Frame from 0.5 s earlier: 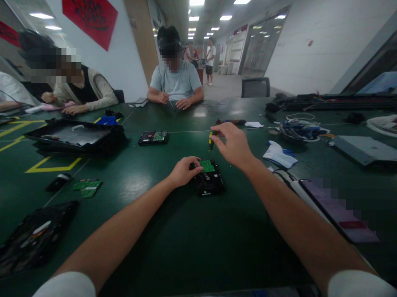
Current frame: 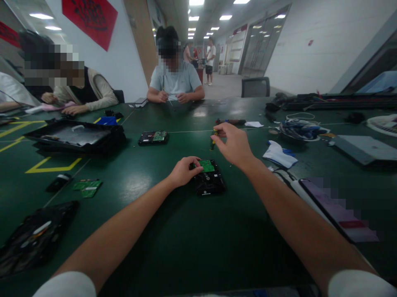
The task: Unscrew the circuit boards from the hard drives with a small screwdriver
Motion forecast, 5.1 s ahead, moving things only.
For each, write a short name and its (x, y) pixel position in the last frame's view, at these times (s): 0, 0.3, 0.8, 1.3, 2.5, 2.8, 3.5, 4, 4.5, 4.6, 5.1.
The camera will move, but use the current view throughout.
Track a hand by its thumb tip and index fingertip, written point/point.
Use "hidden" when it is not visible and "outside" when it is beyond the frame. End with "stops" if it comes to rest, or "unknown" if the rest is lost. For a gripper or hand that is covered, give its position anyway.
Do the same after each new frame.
right hand: (213, 137)/(211, 131) (214, 136)/(209, 132) (215, 134)/(211, 132) (215, 135)/(211, 132) (211, 131)/(209, 134) (213, 133)/(211, 136) (210, 134)/(211, 139) (214, 130)/(210, 137) (212, 133)/(208, 138) (214, 130)/(208, 137) (208, 136)/(212, 141)

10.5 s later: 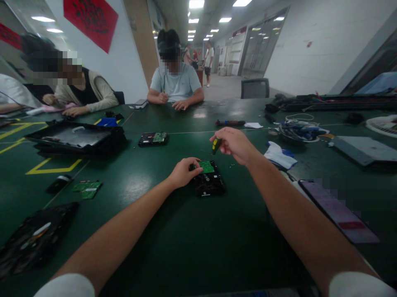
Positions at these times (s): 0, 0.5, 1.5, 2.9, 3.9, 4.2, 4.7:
left hand: (202, 169)/(199, 170) (202, 169)/(197, 162) (202, 169)/(198, 156) stops

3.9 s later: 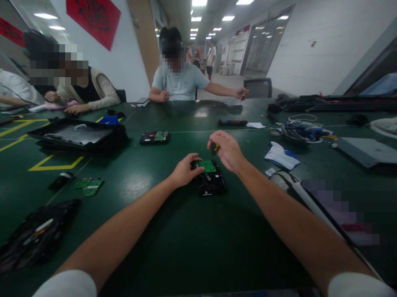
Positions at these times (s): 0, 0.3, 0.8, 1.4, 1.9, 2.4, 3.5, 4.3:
small yellow and black screwdriver: (216, 148) (214, 148) (216, 148) (215, 144) (214, 143) stops
right hand: (210, 135)/(211, 140) (211, 132)/(211, 140) (216, 129)/(211, 137) (208, 144)/(207, 133) (214, 144)/(204, 130) (213, 143)/(205, 135) (211, 143)/(203, 137) (209, 143)/(205, 134)

